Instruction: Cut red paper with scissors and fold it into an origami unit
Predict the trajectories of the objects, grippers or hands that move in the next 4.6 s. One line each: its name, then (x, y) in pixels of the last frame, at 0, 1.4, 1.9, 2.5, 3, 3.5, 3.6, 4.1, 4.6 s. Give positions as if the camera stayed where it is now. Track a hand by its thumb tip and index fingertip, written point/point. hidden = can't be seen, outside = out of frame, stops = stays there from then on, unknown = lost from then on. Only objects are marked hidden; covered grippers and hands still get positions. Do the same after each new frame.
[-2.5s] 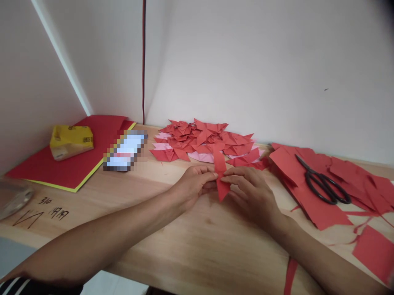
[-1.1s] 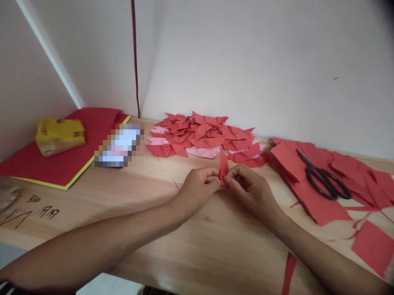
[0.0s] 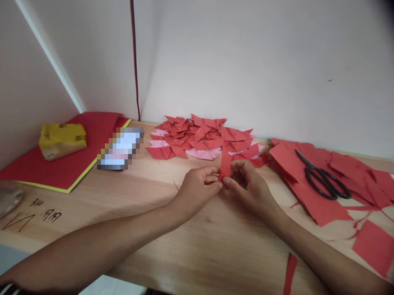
folded red paper strip: (225, 168) (223, 184) (224, 181) (231, 185) (229, 183) stops
left hand: (224, 186)/(231, 173) (213, 182)/(231, 158) (216, 182)/(225, 160) (220, 194)/(227, 183) (228, 206)/(228, 186) (229, 206)/(229, 185) (228, 206)/(229, 185) (219, 203)/(224, 186) (218, 202)/(222, 186)
right hand: (225, 178)/(229, 175) (229, 179)/(231, 187) (230, 176)/(232, 186) (233, 178)/(237, 187) (231, 182)/(228, 179) (235, 196)/(228, 184) (236, 195)/(228, 184) (237, 192)/(228, 184) (231, 202)/(224, 184)

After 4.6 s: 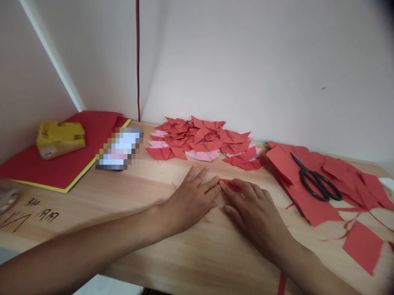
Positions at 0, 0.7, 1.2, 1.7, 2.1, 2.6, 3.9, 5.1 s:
folded red paper strip: (227, 184) (225, 184) (224, 184) (227, 184) (223, 183) (224, 184) (224, 184) (230, 193)
left hand: (216, 203)/(220, 187) (216, 201)/(222, 188) (214, 201)/(221, 189) (211, 202)/(220, 190) (211, 202)/(219, 191) (213, 202)/(221, 189) (213, 201)/(222, 189) (220, 206)/(228, 191)
right hand: (228, 202)/(222, 185) (227, 199)/(224, 183) (231, 201)/(229, 183) (231, 208)/(229, 189) (228, 203)/(224, 182) (230, 202)/(231, 185) (232, 201)/(230, 186) (229, 204)/(242, 204)

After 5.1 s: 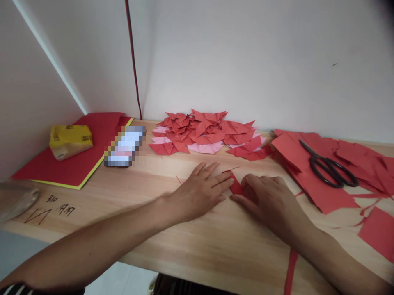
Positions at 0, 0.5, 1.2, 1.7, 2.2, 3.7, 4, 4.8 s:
folded red paper strip: (235, 184) (229, 176) (227, 183) (227, 177) (231, 183) stops
left hand: (225, 196)/(232, 181) (218, 187)/(225, 173) (212, 179)/(226, 171) (221, 199)/(230, 191) (230, 215)/(238, 196) (219, 205)/(237, 197) (219, 208)/(237, 198) (220, 210)/(236, 198)
right hand: (233, 194)/(248, 194) (245, 187)/(250, 191) (241, 194)/(231, 188) (240, 190)/(237, 192) (242, 185)/(247, 194) (239, 188)/(240, 185) (240, 186)/(244, 189) (242, 185)/(245, 188)

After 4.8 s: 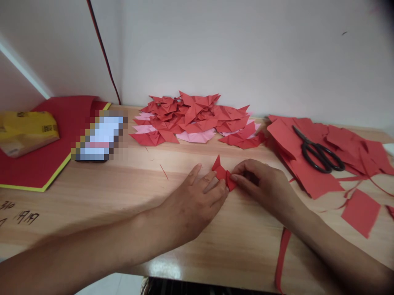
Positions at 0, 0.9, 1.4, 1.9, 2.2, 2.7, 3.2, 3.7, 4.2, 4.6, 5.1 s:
left hand: (211, 204)/(228, 190) (217, 206)/(228, 195) (215, 207)/(229, 194) (215, 207)/(227, 197) (217, 207)/(229, 196) (218, 207)/(230, 193) (225, 212)/(236, 202) (225, 211)/(236, 200) (222, 209)/(233, 201) stops
right hand: (234, 176)/(238, 179) (231, 176)/(240, 182) (232, 176)/(239, 181) (235, 176)/(239, 183) (233, 177)/(240, 184) (231, 178)/(238, 183) (231, 178)/(238, 182) (234, 176)/(237, 181) (240, 187)/(230, 183) (242, 188)/(224, 176) (249, 196)/(235, 192)

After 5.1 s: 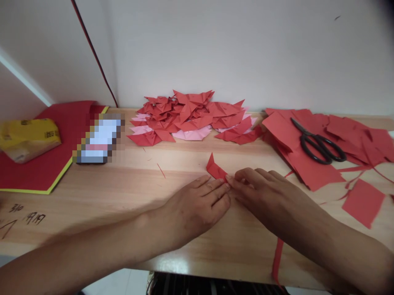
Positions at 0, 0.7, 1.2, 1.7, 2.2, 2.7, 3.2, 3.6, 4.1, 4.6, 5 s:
folded red paper strip: (217, 170) (218, 171) (219, 171) (218, 172) (219, 172) (218, 172) (217, 171) (217, 171) (220, 171) (214, 173) (207, 173)
left hand: (219, 204)/(228, 198) (218, 203)/(228, 198) (218, 201)/(226, 198) (218, 202)/(225, 199) (215, 204)/(228, 195) (215, 203)/(226, 196) (216, 206)/(226, 195) (215, 205)/(226, 197) (215, 201)/(228, 197) (203, 174)/(217, 161) (199, 168)/(212, 160)
right hand: (245, 190)/(232, 187) (249, 194)/(238, 192) (243, 186)/(239, 191) (232, 182)/(244, 191) (237, 180)/(246, 189) (234, 179)/(245, 189) (225, 174)/(244, 187) (226, 177)/(245, 189) (230, 170)/(240, 178) (225, 182)/(226, 178) (221, 186)/(218, 180)

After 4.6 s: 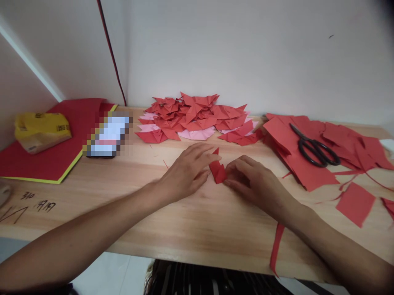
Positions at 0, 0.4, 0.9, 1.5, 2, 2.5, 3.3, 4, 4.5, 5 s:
left hand: (208, 170)/(221, 158) (204, 165)/(216, 157) (205, 165)/(207, 139) (215, 172)/(216, 165) (219, 176)/(220, 170) (219, 176)/(220, 172) (221, 181)/(217, 180) (222, 180)/(223, 177) (224, 183)/(225, 181) (224, 182)/(223, 172)
right hand: (228, 179)/(228, 176) (224, 183)/(221, 176) (228, 180)/(225, 183) (232, 182)/(224, 180) (230, 182)/(231, 183) (229, 177)/(233, 178) (225, 172)/(229, 175) (224, 171)/(227, 172) (223, 175)/(229, 192) (224, 172)/(230, 186)

